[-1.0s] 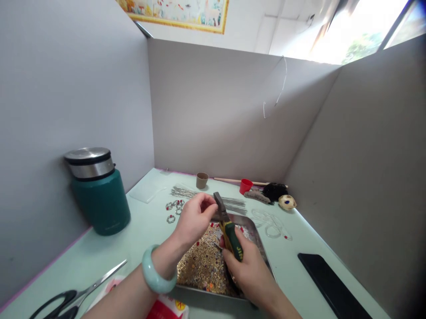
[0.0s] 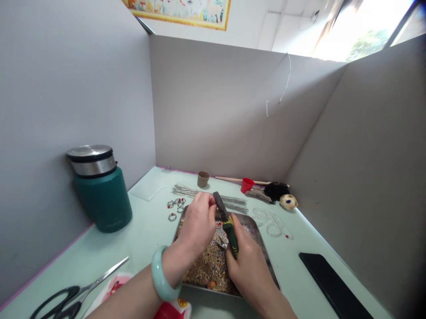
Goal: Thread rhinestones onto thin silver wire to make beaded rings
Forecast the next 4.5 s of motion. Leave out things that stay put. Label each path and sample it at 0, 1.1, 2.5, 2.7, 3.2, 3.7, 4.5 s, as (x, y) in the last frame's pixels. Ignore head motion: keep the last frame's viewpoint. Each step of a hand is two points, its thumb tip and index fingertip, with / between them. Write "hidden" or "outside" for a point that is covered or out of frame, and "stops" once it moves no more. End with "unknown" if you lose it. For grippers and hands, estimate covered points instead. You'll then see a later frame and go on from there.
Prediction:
green and yellow cutting pliers: (228, 229) (231, 236) (282, 226) (272, 236) (275, 252) stops
silver wire ring with rhinestones: (216, 206) (219, 204) (216, 203) (217, 205) (223, 212) stops
left hand: (214, 204)/(217, 207) (220, 204)/(218, 206) (220, 201)/(217, 206) (220, 201)/(218, 210) (225, 212)/(223, 215) (226, 213)/(226, 214) (219, 202)/(223, 212)
right hand: (230, 248)/(228, 216) (224, 249)/(220, 242) (271, 230)/(276, 225) (274, 245)/(276, 236) (288, 251)/(293, 240) (326, 286)/(343, 272) (325, 286)/(343, 273)

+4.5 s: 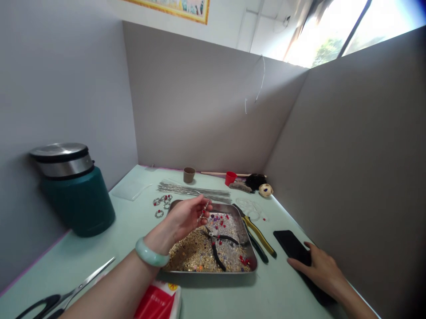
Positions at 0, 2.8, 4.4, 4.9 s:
left hand: (204, 194)/(208, 203) (212, 205)/(209, 209) stops

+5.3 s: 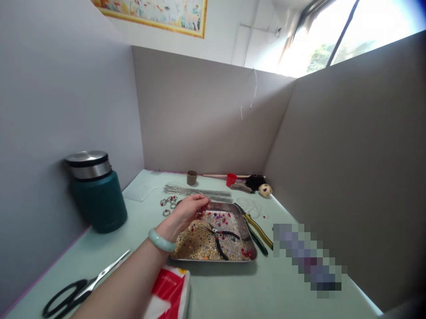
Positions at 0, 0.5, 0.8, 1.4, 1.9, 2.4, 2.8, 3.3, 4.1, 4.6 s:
small black-handled pliers: (219, 236) (215, 234) (223, 223) (217, 204) (217, 207) stops

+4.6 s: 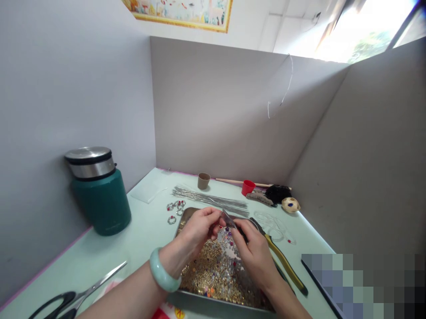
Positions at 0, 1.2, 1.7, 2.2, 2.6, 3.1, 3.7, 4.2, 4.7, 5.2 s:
left hand: (223, 213)/(223, 217) (226, 214)/(222, 225) (226, 217)/(222, 228) (228, 214)/(223, 226) (224, 212)/(228, 224) (224, 214)/(230, 225) (223, 213)/(228, 223) (222, 212)/(226, 224) stops
right hand: (234, 229)/(229, 224) (236, 235)/(231, 230) (237, 237)/(232, 233) (237, 234)/(231, 233) (236, 230)/(230, 229) (236, 230)/(228, 223) (236, 230)/(229, 227) stops

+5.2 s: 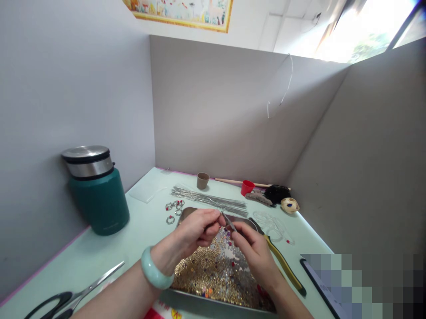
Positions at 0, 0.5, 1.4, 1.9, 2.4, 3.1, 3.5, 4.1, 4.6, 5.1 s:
left hand: (221, 212)/(224, 225) (223, 210)/(224, 224) (222, 211)/(225, 225) (224, 212)/(227, 227) (226, 216)/(229, 227) (224, 212)/(226, 220) stops

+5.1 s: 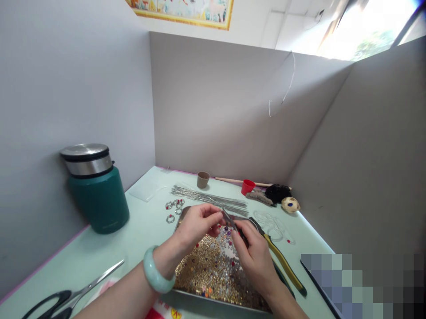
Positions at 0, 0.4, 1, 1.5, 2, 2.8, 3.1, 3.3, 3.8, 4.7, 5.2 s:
left hand: (227, 214)/(224, 217) (225, 213)/(222, 218) (226, 214)/(222, 218) (225, 215)/(222, 219) (220, 213)/(219, 219) (219, 212)/(215, 215) (219, 214)/(215, 217) (218, 212)/(214, 218) (219, 211)/(217, 214) stops

